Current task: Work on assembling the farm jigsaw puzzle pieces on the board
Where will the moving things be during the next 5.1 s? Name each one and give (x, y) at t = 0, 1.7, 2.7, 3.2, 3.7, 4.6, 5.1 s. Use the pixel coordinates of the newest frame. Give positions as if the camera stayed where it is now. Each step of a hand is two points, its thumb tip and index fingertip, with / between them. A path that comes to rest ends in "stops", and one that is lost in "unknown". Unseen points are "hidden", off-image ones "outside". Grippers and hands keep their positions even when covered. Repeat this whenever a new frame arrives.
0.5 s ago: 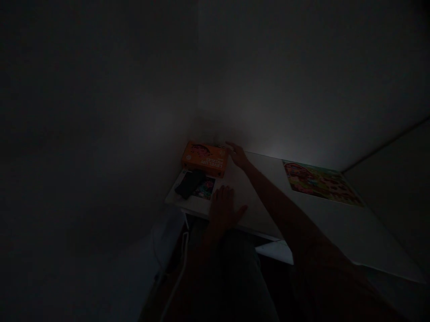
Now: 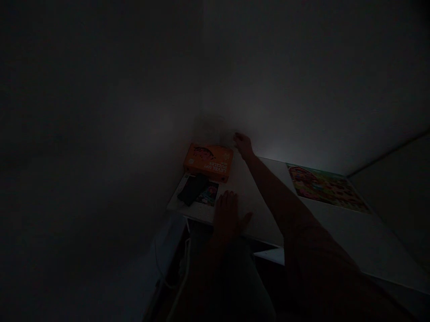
clear plastic bag: (220, 136) (279, 175) (276, 183) (267, 171) (262, 164) (210, 136) (217, 146)
left hand: (253, 214)/(239, 195) (266, 176)/(261, 177) (269, 176)/(269, 177) (262, 155)/(260, 158) (260, 147)/(260, 149) (206, 147)/(203, 136) (266, 191)/(264, 178)
right hand: (233, 132)/(234, 131) (288, 199)/(288, 184) (281, 208)/(273, 198) (285, 209)/(276, 197) (286, 208)/(278, 195) (282, 210)/(278, 195) (282, 207)/(275, 195)

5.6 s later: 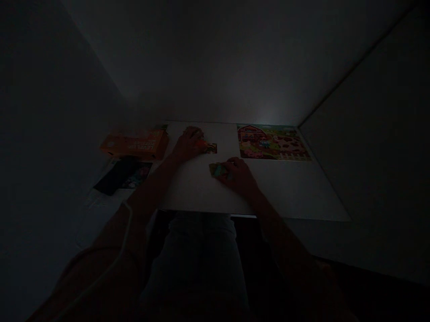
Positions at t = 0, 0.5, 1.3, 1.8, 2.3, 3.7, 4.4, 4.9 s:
orange-red puzzle piece: (204, 145) (198, 142) (194, 140) (194, 139) (196, 135) (201, 170) stops
teal and green puzzle piece: (218, 170) (214, 156) (214, 153) (221, 135) (219, 141) hidden (212, 137) (216, 134)
left hand: (204, 147)/(202, 134) (201, 150)/(199, 135) (198, 146)/(195, 135) (199, 147)/(195, 135) (201, 142)/(194, 128) (205, 149)/(208, 140) (208, 141)/(201, 142) (206, 156)/(205, 144)
right hand: (217, 177)/(214, 163) (212, 160)/(214, 153) (216, 158)/(215, 148) (221, 143)/(225, 130) (216, 150)/(222, 138) (210, 152)/(213, 142) (211, 148)/(215, 130) (214, 144)/(219, 128)

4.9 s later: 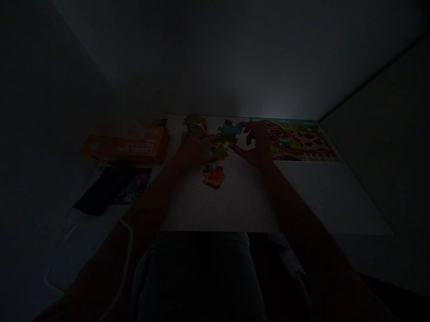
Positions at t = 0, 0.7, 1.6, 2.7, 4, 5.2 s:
teal and green puzzle piece: (230, 131) (238, 125) (237, 126) (212, 166) (212, 166) hidden
brown patterned puzzle piece: (217, 139) (217, 139) (217, 139) (219, 143) (219, 148) (214, 165)
yellow puzzle piece: hidden hidden hidden (201, 136) (205, 129) (211, 173)
left hand: (216, 157)/(213, 143) (215, 143)/(211, 147) (214, 143)/(209, 152) (206, 147)/(199, 129) (209, 139)/(199, 112) (202, 144)/(196, 130)
right hand: (229, 144)/(235, 123) (235, 140)/(246, 118) (235, 142)/(246, 121) (225, 152)/(222, 136) (224, 156)/(224, 146) (218, 156)/(218, 153)

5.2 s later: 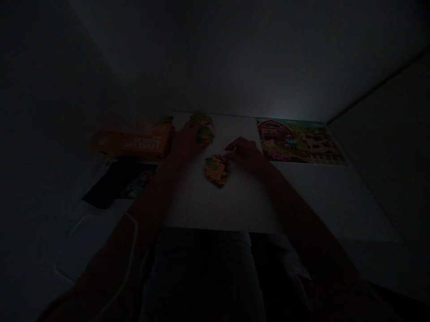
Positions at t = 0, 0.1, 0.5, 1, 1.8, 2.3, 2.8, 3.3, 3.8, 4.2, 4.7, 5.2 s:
yellow puzzle piece: (216, 172) (216, 172) (217, 183) (219, 186) stops
blue-striped green puzzle piece: hidden hidden hidden hidden (228, 142) (228, 137) (236, 133) (232, 135) (225, 145) (223, 146) (223, 150) (216, 165)
green and yellow puzzle piece: (205, 135) (205, 135) (207, 135) (214, 136) (218, 134) (210, 126) (229, 158) (220, 170) (220, 170) (220, 170) (220, 170) hidden
left hand: (207, 142)/(201, 128) (208, 143)/(203, 128) (207, 144)/(205, 124) (211, 145)/(215, 124) (226, 144)/(221, 126) (223, 133)/(211, 120) (232, 174)/(232, 149) (226, 153)/(224, 124) (228, 161)/(228, 137) (229, 164)/(218, 140) (228, 166)/(218, 143) (227, 163)/(217, 154)
right hand: (224, 155)/(223, 152) (220, 162)/(216, 153) (219, 180)/(211, 170) (226, 153)/(225, 141) (226, 152)/(226, 133) (234, 140)/(232, 140) (240, 134)/(242, 141) (239, 135)/(240, 142) (235, 140)/(240, 149) (248, 128)/(249, 141) (244, 130)/(243, 135) (242, 133)/(250, 133)

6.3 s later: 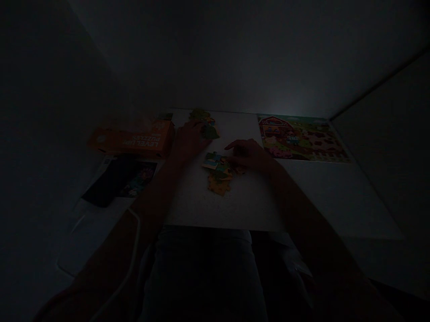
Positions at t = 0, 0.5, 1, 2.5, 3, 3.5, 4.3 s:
blue-striped green puzzle piece: (213, 161) (213, 161) hidden hidden hidden hidden (187, 156)
light blue puzzle piece: hidden hidden (210, 133) (242, 137) (269, 163) (297, 190) (297, 190)
left hand: (209, 139)/(205, 124) (209, 139)/(208, 128) (216, 137)/(215, 133) (236, 166)/(235, 154) (205, 187)/(201, 164) (200, 200)/(194, 173) (208, 190)/(194, 158)
right hand: (226, 159)/(226, 154) (228, 161)/(227, 155) (234, 143)/(234, 140) (247, 130)/(253, 137) unknown

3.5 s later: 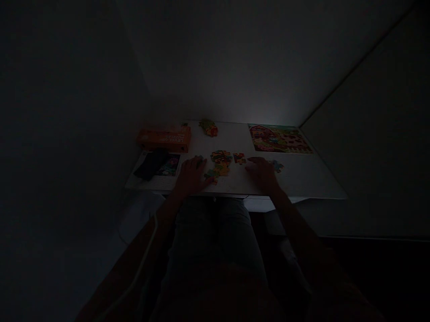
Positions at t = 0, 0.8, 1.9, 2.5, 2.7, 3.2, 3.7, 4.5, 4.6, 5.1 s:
left hand: (212, 177)/(206, 160) (217, 171)/(206, 152) (222, 179)/(224, 162) (225, 179)/(218, 159) (226, 179)/(218, 159) (224, 178)/(218, 159) (223, 177)/(218, 159) (216, 168)/(218, 159) (217, 168)/(217, 158) (218, 168)/(215, 157)
right hand: (249, 167)/(246, 159) (231, 163)/(232, 151) (222, 157)/(219, 149) (225, 162)/(222, 153) (228, 167)/(224, 157) (227, 152)/(225, 145) (222, 150)/(225, 141) (233, 171)/(232, 155) stops

